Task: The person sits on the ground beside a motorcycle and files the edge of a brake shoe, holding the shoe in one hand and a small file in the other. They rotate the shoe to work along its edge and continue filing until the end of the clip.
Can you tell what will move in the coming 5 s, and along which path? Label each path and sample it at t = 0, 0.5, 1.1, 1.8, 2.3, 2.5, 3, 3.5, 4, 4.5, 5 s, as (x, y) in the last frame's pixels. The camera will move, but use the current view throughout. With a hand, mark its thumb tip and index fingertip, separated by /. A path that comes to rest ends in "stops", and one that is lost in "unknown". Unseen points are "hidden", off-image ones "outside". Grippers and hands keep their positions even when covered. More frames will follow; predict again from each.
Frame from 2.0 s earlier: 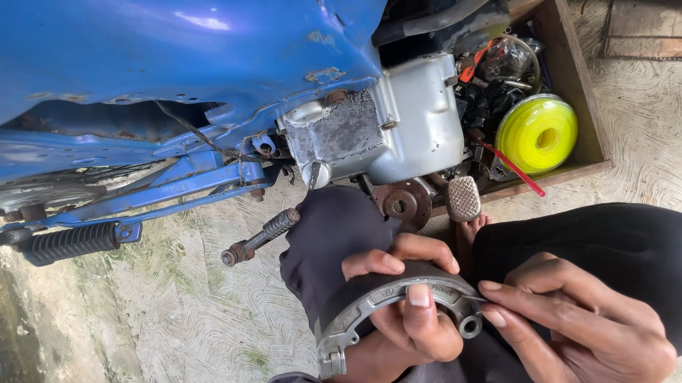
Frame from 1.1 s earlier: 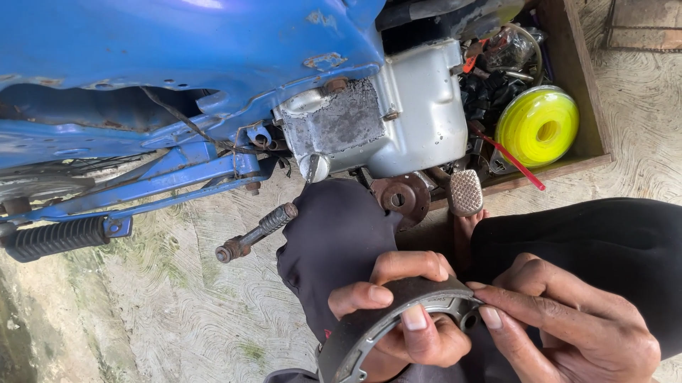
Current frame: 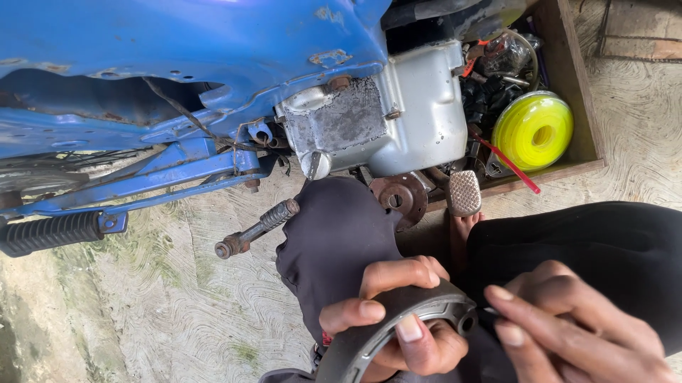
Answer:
curved metal brake shoe: (382, 324) (401, 333) (399, 326) (373, 305) (373, 295) (375, 293) (373, 295) (377, 296) (388, 289) (401, 282) (421, 269)
small thin metal file: (489, 311) (479, 301) (482, 288) (482, 304) (480, 295) (476, 283) (480, 292) (477, 289) (481, 287) (491, 289) (496, 281)
left hand: (412, 312)/(370, 297) (436, 319)/(394, 316) (442, 302)/(405, 287) (418, 293)/(384, 267) (416, 284)/(385, 256) (417, 282)/(386, 253) (423, 284)/(388, 260) (423, 282)/(388, 254) (434, 279)/(403, 256) (445, 278)/(420, 252) (453, 250)/(471, 272)
right hand: (497, 319)/(499, 288) (484, 307)/(479, 276) (486, 296)/(477, 269) (489, 311)/(483, 283) (491, 310)/(498, 289) (484, 294)/(498, 280) (488, 300)/(499, 283) (486, 297)/(495, 283) (487, 300)/(498, 289) (497, 301)/(507, 291) (501, 292)/(512, 286)

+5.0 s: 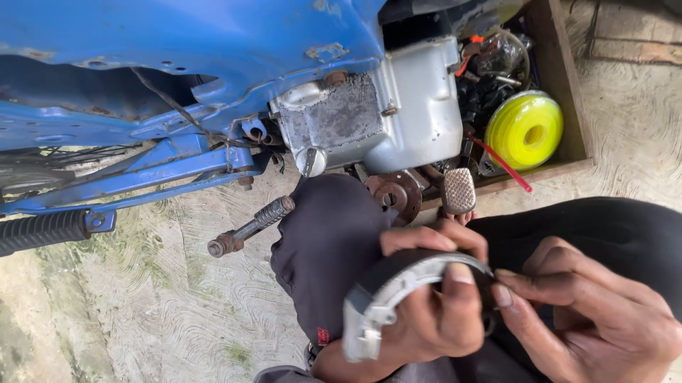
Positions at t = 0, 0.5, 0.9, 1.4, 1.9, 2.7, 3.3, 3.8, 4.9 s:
curved metal brake shoe: (420, 267) (430, 263) (425, 260) (432, 270) (453, 262) (482, 259) (489, 257) (468, 257) (472, 254)
small thin metal file: (493, 279) (495, 279) (490, 277) (494, 279) (507, 277) (526, 273) (527, 272) (540, 291) (514, 316)
left hand: (451, 248)/(470, 269) (475, 275)/(460, 247) (460, 273)/(444, 235) (477, 281)/(462, 258) (495, 282)/(490, 259) (518, 297)/(507, 296) (528, 296)/(518, 295) (492, 289)/(505, 272) (469, 278)/(481, 287)
right hand: (498, 290)/(509, 284) (501, 291)/(511, 285) (497, 291)/(506, 279) (501, 294)/(511, 283) (510, 288)/(524, 283) (528, 285)/(543, 282) (533, 282)/(546, 284) (530, 293)/(538, 285) (494, 319)/(499, 312)

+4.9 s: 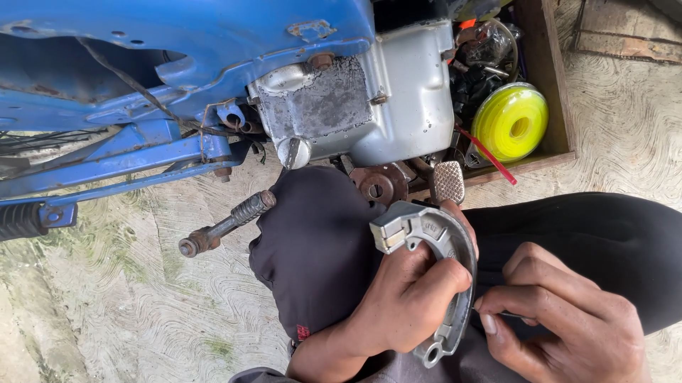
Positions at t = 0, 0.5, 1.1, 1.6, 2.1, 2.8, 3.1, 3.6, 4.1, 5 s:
curved metal brake shoe: (459, 251) (444, 248) (444, 247) (446, 248) (442, 244) (434, 307) (447, 291) (458, 296) (457, 297) (458, 303)
small thin metal file: (501, 313) (464, 326) (463, 317) (459, 329) (453, 352) (522, 290) (521, 272) (514, 276) (490, 246) (491, 268)
left hand: (457, 276)/(468, 284) (439, 269)/(452, 253) (439, 267)/(453, 257) (443, 269)/(462, 245) (441, 265)/(457, 239) (453, 316)/(415, 310) (478, 310)/(440, 323) (467, 308)/(433, 317) (485, 307)/(463, 330) (456, 341)/(442, 330)
right hand: (481, 317)/(486, 310) (459, 331)/(465, 325) (467, 322)/(477, 321) (461, 334)/(466, 330) (457, 355)/(460, 355) (506, 299)/(512, 295) (501, 282)/(512, 277) (501, 285)/(514, 283) (489, 263)/(500, 263) (494, 283)/(513, 287)

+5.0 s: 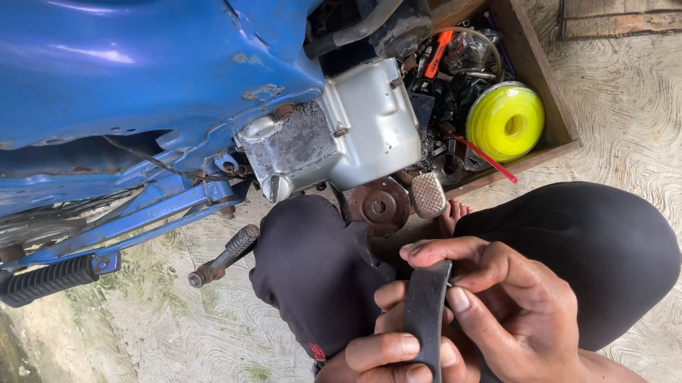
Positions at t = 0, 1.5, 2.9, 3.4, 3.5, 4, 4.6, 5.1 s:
curved metal brake shoe: (424, 320) (472, 298) (440, 296) (441, 300) (440, 299) (437, 293) (434, 290) (432, 288)
small thin metal file: (452, 286) (515, 230) (473, 275) (463, 274) (459, 275) (477, 270) stops
left hand: (425, 356)/(412, 346) (494, 313)/(467, 245) (423, 260)/(444, 259) (421, 267)/(435, 273) (421, 267)/(435, 271) (420, 262)/(434, 267) (412, 262)/(430, 263) (414, 263)/(426, 268)
right hand: (456, 300)/(470, 304) (510, 248)/(522, 245) (470, 282)/(493, 273) (465, 276)/(481, 268) (462, 278)/(477, 270) (457, 266)/(466, 263) stops

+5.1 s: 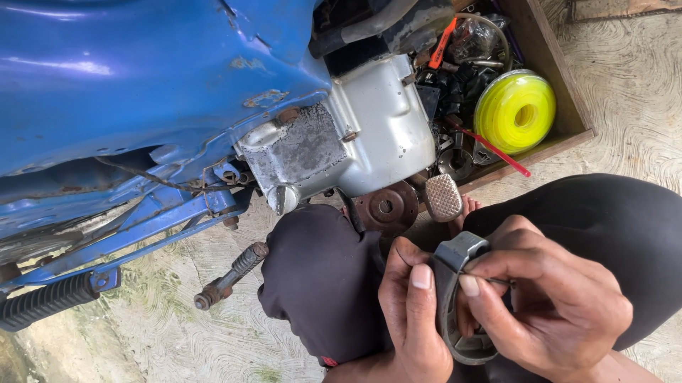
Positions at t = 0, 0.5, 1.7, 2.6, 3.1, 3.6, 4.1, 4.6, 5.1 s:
curved metal brake shoe: (444, 302) (444, 302) (440, 294) (440, 292) (444, 292) (444, 292) (441, 288) (433, 282) (426, 281)
small thin metal file: (491, 280) (488, 281) (480, 286) (482, 269) (488, 263) (485, 275) (473, 288) (458, 293) (454, 311)
left hand: (425, 276)/(437, 279) (419, 274)/(438, 277) (420, 267)/(436, 270) (420, 263)/(434, 261) (424, 262)/(441, 260) (425, 262)/(442, 261) (423, 259)/(440, 263) (414, 251)/(431, 260) (404, 249)/(421, 252)
right hand: (468, 278)/(477, 272) (465, 285)/(474, 276) (455, 293)/(464, 287) (461, 272)/(467, 267) (465, 266)/(468, 260) (462, 281)/(471, 273) (454, 297)/(462, 288) (448, 302)/(450, 293) (442, 322)/(442, 315)

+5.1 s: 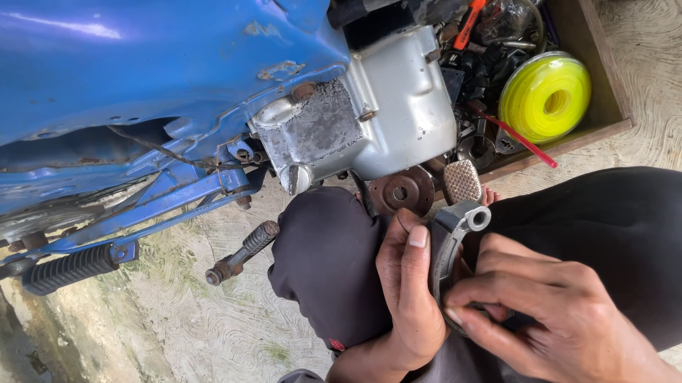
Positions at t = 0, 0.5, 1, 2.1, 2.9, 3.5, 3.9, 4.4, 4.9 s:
curved metal brake shoe: (440, 273) (434, 271) (432, 273) (424, 276) (431, 291) (447, 290) (442, 283) (437, 281) (435, 280)
small thin metal file: (469, 306) (445, 317) (447, 323) (467, 329) (500, 290) (474, 251) (462, 246) (452, 241) (465, 267)
left hand: (419, 239)/(436, 243) (413, 236)/(432, 235) (411, 234)/(430, 241) (394, 225)/(418, 216) (407, 228)/(425, 234) (426, 244)/(442, 254) (420, 245)/(443, 244) (415, 245)/(441, 240) (412, 243)/(439, 237)
right hand: (455, 316)/(455, 309) (462, 330)/(452, 322) (463, 336)/(453, 326) (481, 340)/(471, 329) (501, 299)/(507, 276) (477, 257)/(488, 250) (465, 253)/(475, 244) (458, 248)/(465, 242) (450, 268)/(451, 263)

